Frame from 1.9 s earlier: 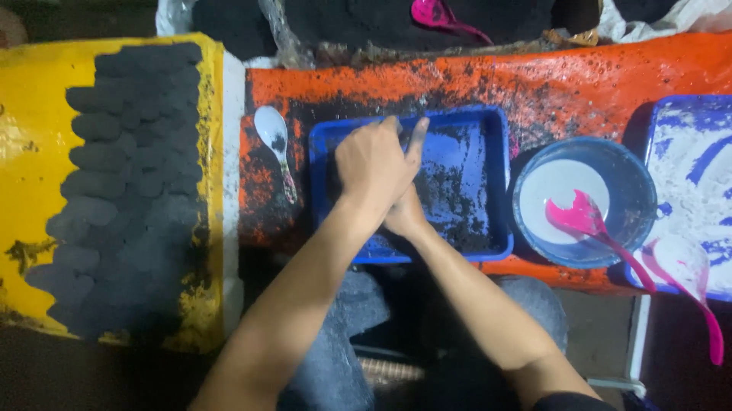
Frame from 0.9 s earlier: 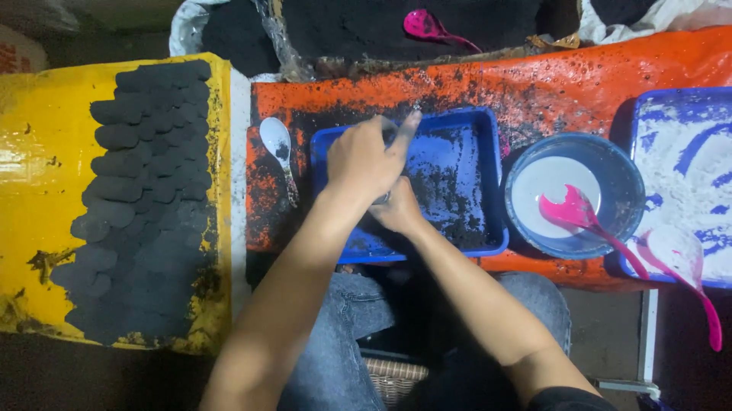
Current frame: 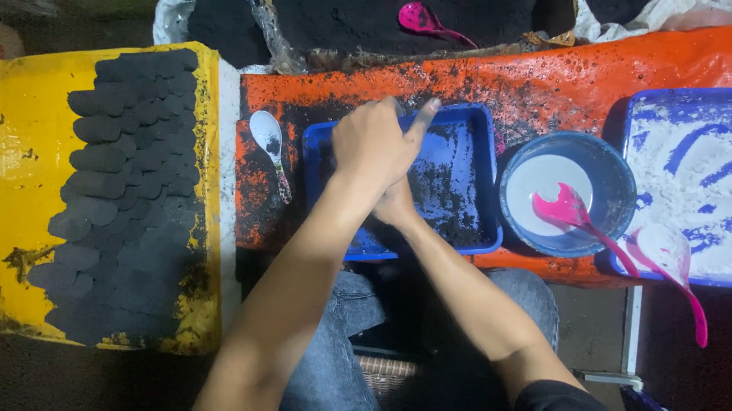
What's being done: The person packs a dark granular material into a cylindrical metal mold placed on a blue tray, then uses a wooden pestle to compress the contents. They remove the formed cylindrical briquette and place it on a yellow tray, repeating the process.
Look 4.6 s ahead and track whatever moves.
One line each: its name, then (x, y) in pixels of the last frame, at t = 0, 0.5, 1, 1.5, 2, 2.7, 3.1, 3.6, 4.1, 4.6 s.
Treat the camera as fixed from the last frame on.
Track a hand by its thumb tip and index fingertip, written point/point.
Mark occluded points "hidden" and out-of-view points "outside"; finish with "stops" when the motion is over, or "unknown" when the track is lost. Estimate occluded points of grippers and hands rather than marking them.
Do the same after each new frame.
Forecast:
wooden pestle: hidden hidden hidden (454, 135) (473, 127) (408, 157) (408, 155) (414, 152) (468, 128) (455, 121)
cylindrical metal mold: hidden hidden hidden (344, 153) (358, 193) (388, 189) (386, 189) (386, 187) (379, 184) (371, 188)
left hand: (435, 106)/(394, 123) (435, 111)/(399, 133) (426, 100)/(398, 119) (352, 141)/(354, 155) (363, 185)/(364, 186) (396, 200)/(384, 173) (393, 194)/(383, 174) (397, 184)/(388, 175) (395, 186)/(375, 171) (386, 191)/(368, 177)
right hand: (363, 190)/(362, 184) (365, 186)/(362, 178) (368, 184)/(363, 174) (421, 137)/(424, 142) (435, 123)/(441, 131) (382, 160)/(383, 168) (384, 157)/(384, 166) (383, 158)/(386, 162) (440, 115)/(445, 129) (421, 127)/(456, 110)

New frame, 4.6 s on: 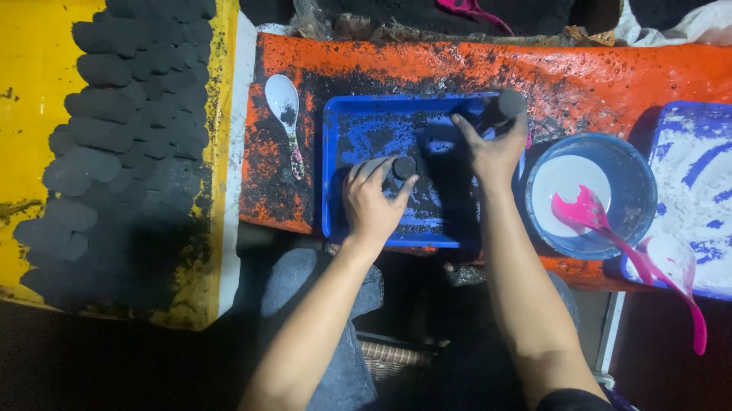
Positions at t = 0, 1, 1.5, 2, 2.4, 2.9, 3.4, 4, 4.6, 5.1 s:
wooden pestle: (499, 112) (455, 79) (503, 93) (509, 115) stops
cylindrical metal mold: (399, 174) (386, 187) (391, 186) (391, 184) (388, 180) (413, 177) (413, 182) (458, 164) (446, 157) (445, 155)
dark cylindrical briquette: hidden hidden hidden hidden hidden (368, 176) (379, 167) (326, 151) outside (62, 122)
left hand: (414, 179)/(397, 162) (405, 195)/(384, 180) (409, 195)/(388, 179) (405, 192)/(386, 176) (399, 191)/(384, 172) (385, 170)/(372, 161) (405, 173)/(384, 159) (342, 166)/(330, 139) (13, 70)/outside (58, 138)/(51, 99)
right hand: (457, 114)/(496, 100) (452, 121)/(469, 114) (473, 124)/(497, 119) (424, 152)/(434, 139) (400, 170)/(410, 158) (401, 180)/(426, 136) (395, 182)/(416, 147) (442, 160)/(455, 130) (430, 152)/(436, 131) (429, 149)/(434, 129)

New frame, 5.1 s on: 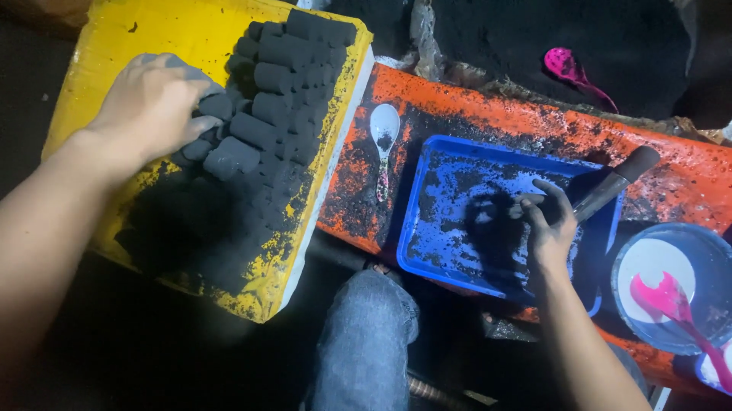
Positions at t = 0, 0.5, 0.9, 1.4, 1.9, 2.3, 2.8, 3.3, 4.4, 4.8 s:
wooden pestle: (612, 185) (612, 185) (612, 185) (612, 185) (612, 185) (612, 185) (607, 189) (591, 166) (453, 133) (458, 168)
cylindrical metal mold: (541, 210) (542, 210) (543, 209) (544, 210) (599, 206) (620, 206) (611, 197) (597, 188) (553, 188) (591, 191)
left hand: (207, 121)/(211, 88) (218, 124)/(219, 89) (217, 128)/(217, 91) (206, 128)/(216, 87) (346, 107)/(312, 120) (609, 171)/(578, 160) (636, 164)/(619, 154) (618, 167)/(594, 146) (447, 117)/(435, 110) (468, 167)/(454, 153)
right hand: (526, 200)/(534, 183) (525, 201)/(533, 183) (528, 202)/(534, 183) (529, 202)/(536, 185) (581, 197)/(581, 195) (602, 199)/(622, 192) (593, 193)/(604, 192) (579, 188)/(600, 178) (543, 205)/(555, 186) (574, 199)/(586, 174)

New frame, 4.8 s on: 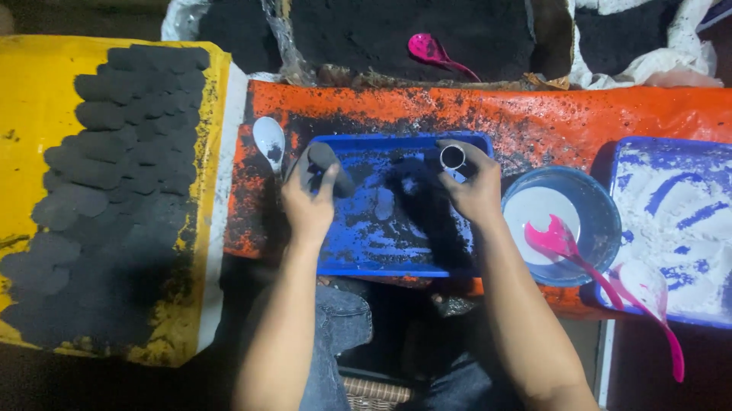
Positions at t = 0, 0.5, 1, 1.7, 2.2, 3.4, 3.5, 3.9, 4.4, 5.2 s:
wooden pestle: (329, 167) (344, 159) (346, 160) (356, 165) (359, 166) (367, 175) (364, 181) (368, 186) (372, 189) (327, 167)
cylindrical metal mold: (451, 161) (431, 174) (424, 176) (452, 158) (442, 165) (432, 167) (421, 173) (396, 194) (397, 198) (460, 156)
left hand: (334, 164)/(319, 154) (356, 162)/(336, 142) (361, 166)/(340, 144) (332, 154)/(316, 150) (332, 157)/(319, 157) (360, 182)/(328, 158) (366, 189)/(336, 163) (379, 197)/(355, 159) (389, 200)/(371, 164) (338, 170)/(312, 147)
right hand: (441, 172)/(442, 146) (414, 172)/(423, 153) (411, 175)/(419, 160) (444, 145)/(474, 137) (431, 147)/(456, 149) (435, 158)/(439, 144) (424, 166)/(424, 150) (387, 208)/(391, 185) (388, 202)/(389, 182) (457, 167)/(477, 147)

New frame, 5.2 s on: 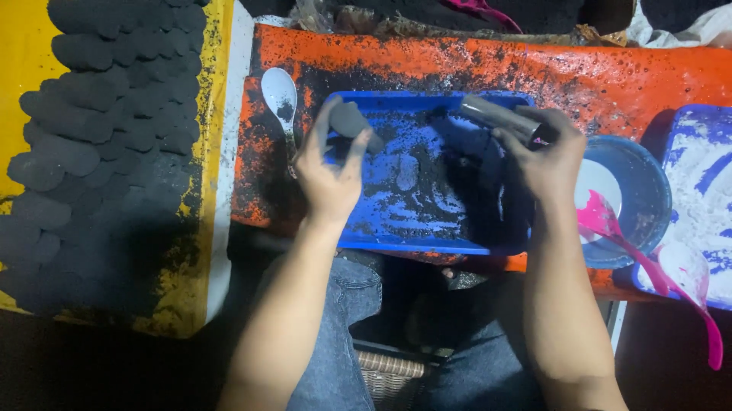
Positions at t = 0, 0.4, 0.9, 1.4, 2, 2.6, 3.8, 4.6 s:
wooden pestle: (355, 126) (355, 118) (360, 120) (405, 151) (404, 147) (400, 151) (405, 145) (427, 156)
cylindrical metal mold: (500, 119) (509, 125) (480, 136) (445, 150) (439, 148) (431, 153) (429, 162) hidden
left hand: (366, 130)/(336, 100) (375, 128)/(345, 93) (374, 128)/(344, 93) (419, 169)/(380, 126) (419, 159)/(383, 125) (417, 163)/(379, 127) (416, 164)/(396, 116) (436, 172)/(429, 131)
right hand: (495, 132)/(521, 109) (497, 136)/(513, 107) (471, 148)/(474, 119) (429, 162)/(437, 139) (427, 159)/(435, 138) (419, 162)/(425, 139) (417, 172)/(420, 148) (413, 169)/(418, 148)

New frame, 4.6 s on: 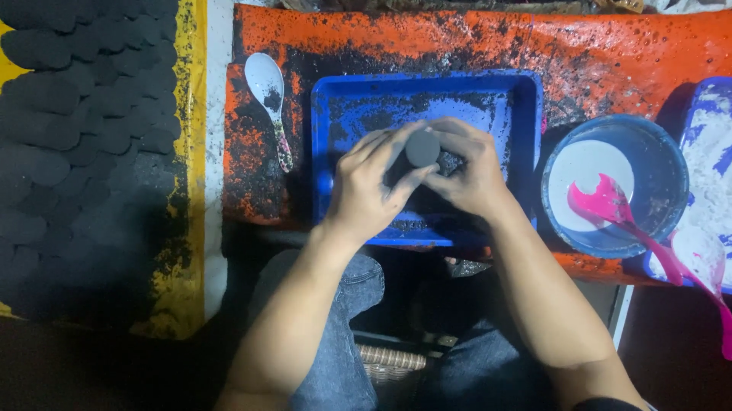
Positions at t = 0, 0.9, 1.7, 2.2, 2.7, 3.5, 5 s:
wooden pestle: (422, 150) (438, 159) (431, 154) (428, 180) (369, 133) (363, 119) (332, 100)
cylindrical metal mold: hidden hidden hidden (440, 137) (455, 136) (481, 116) (473, 115)
left hand: (432, 167)/(423, 122) (448, 175)/(438, 128) (442, 174)/(427, 130) (440, 200)/(424, 155) (386, 141)/(352, 108) (380, 128)/(356, 98) (390, 140)/(380, 132)
right hand: (409, 161)/(414, 138) (410, 177)/(432, 135) (420, 160)/(428, 135) (428, 144)/(437, 121) (437, 143)/(451, 121) (482, 111)/(520, 89) (462, 114)/(502, 75)

